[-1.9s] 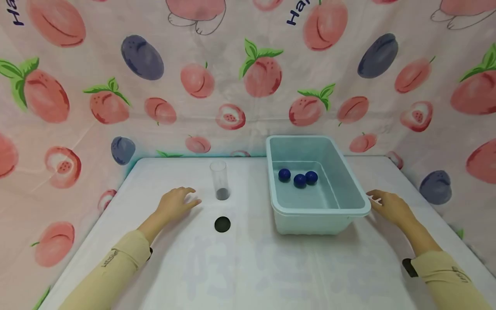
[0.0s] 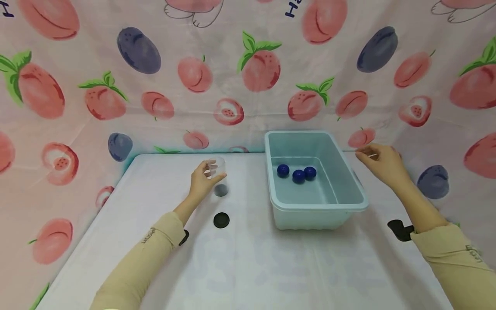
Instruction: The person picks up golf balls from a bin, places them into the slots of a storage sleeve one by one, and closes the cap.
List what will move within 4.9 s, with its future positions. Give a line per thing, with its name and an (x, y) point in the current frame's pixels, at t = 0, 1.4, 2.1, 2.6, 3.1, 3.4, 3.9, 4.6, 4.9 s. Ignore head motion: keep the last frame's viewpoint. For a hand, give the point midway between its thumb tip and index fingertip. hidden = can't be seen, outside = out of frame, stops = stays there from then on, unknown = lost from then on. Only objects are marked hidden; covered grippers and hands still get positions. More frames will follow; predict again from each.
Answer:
right hand: (357, 153) (295, 147) (284, 159) (283, 167) (281, 170) (282, 174) (282, 176) (282, 173) (282, 171)

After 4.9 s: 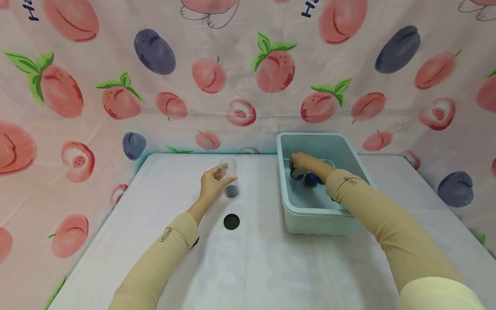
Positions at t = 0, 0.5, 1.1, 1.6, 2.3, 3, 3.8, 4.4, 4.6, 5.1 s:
clear plastic storage sleeve: (229, 178) (229, 178) (230, 178) (230, 177) (235, 178) (251, 174) (253, 174) (256, 176) (255, 177) (252, 179)
blue golf ball: (297, 174) (297, 168) (298, 158) (301, 155) (297, 149) (292, 147) (279, 152) (245, 190) (245, 191) (241, 192)
left hand: (234, 171) (234, 171) (234, 171) (233, 171) (239, 170) (260, 163) (266, 163) (265, 166) stops
right hand: (293, 174) (294, 166) (296, 157) (299, 152) (296, 144) (293, 141) (281, 146) (281, 148) (283, 148) (290, 149)

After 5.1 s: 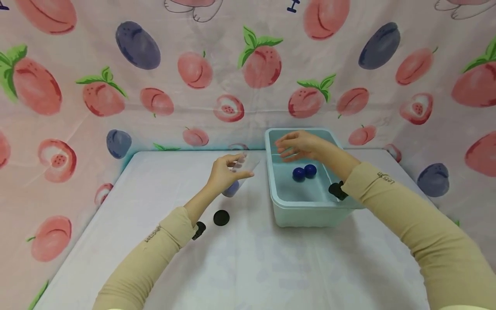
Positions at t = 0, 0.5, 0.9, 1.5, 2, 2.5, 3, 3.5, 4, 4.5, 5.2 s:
clear plastic storage sleeve: (241, 175) (236, 175) (233, 177) (227, 178) (222, 181) (219, 181) (219, 181) (222, 181) (224, 183) stops
blue golf ball: (230, 189) (226, 189) (223, 190) (218, 192) (213, 194) (211, 195) (210, 195) (213, 195) (215, 196) (215, 197) (220, 197)
blue golf ball: (298, 174) (298, 174) (298, 174) (298, 174) (298, 174) (298, 174) (297, 174) (292, 179) (288, 181) (289, 173) (291, 164)
left hand: (251, 164) (246, 165) (243, 166) (237, 167) (231, 170) (228, 171) (228, 170) (231, 171) (234, 174) (234, 174) (238, 174)
right hand: (278, 144) (281, 146) (287, 150) (292, 153) (298, 159) (297, 164) (296, 167) (291, 174) (286, 178) (287, 170) (290, 161)

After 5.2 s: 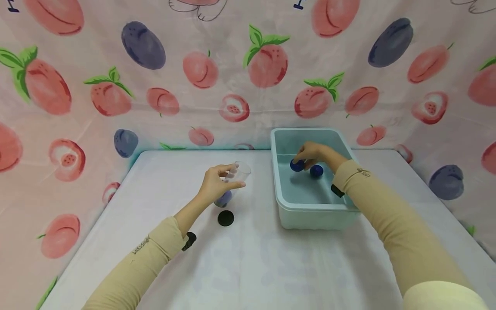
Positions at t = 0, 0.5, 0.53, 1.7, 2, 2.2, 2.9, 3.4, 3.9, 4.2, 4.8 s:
clear plastic storage sleeve: (233, 183) (237, 183) (237, 183) (245, 178) (246, 177) (247, 177) (249, 175) (251, 175) (254, 176) (251, 176) (247, 176)
blue golf ball: (224, 197) (229, 196) (229, 195) (237, 190) (239, 189) (239, 189) (241, 187) (243, 187) (245, 190) (242, 189) (239, 190)
blue golf ball: (297, 164) (298, 156) (299, 156) (289, 142) (285, 142) (281, 139) (267, 151) (266, 151) (252, 175) (249, 175) (244, 174)
left hand: (243, 175) (247, 173) (247, 173) (254, 166) (255, 165) (256, 164) (259, 163) (260, 163) (263, 166) (260, 165) (255, 165)
right hand: (296, 161) (297, 153) (297, 153) (289, 137) (284, 135) (281, 134) (267, 144) (267, 146) (272, 146) (271, 147) (280, 141)

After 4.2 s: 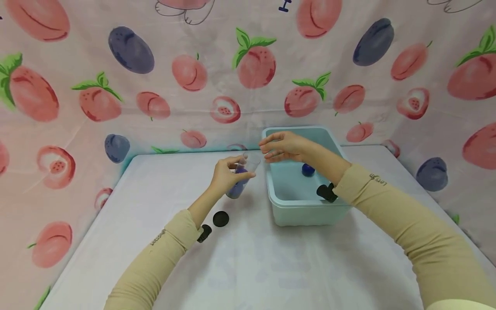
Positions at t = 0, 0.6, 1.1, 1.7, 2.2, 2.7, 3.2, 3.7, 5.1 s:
clear plastic storage sleeve: (243, 176) (239, 176) (234, 176) (230, 176) (225, 178) stops
blue golf ball: (235, 189) (231, 190) (226, 190) (222, 190) (219, 192) stops
blue golf ball: (241, 175) (237, 175) (231, 174) (227, 174) (224, 176) stops
left hand: (252, 165) (247, 165) (242, 165) (238, 165) (234, 167) stops
right hand: (262, 147) (270, 141) (279, 139) (289, 139) (295, 146) (300, 154) (305, 157) (304, 163) unknown

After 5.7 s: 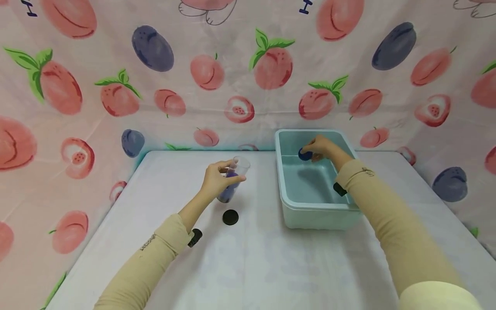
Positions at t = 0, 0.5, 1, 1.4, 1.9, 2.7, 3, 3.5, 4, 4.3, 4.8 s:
clear plastic storage sleeve: (234, 180) (237, 181) (235, 182) (231, 180) (230, 180) (235, 178) (237, 176) (239, 173) (244, 172) (246, 172) (249, 173)
blue golf ball: (227, 194) (230, 194) (229, 195) (225, 193) (224, 193) (229, 191) (231, 188) (233, 187) (237, 185) (240, 185) (242, 185)
blue golf ball: (232, 178) (235, 180) (234, 181) (230, 179) (229, 179) (234, 176) (235, 173) (238, 172) (242, 170) (244, 170) (247, 170)
blue golf ball: (305, 154) (300, 152) (315, 173) (315, 173) (308, 185) (307, 166) (307, 161) (306, 153) (298, 146) (292, 145) (281, 144)
left hand: (242, 168) (244, 169) (244, 171) (240, 169) (238, 169) (243, 166) (245, 164) (248, 162) (251, 161) (254, 160) (258, 161)
right hand: (305, 151) (302, 147) (306, 153) (312, 164) (307, 184) (302, 167) (302, 160) (301, 150) (295, 142) (288, 140) (277, 141)

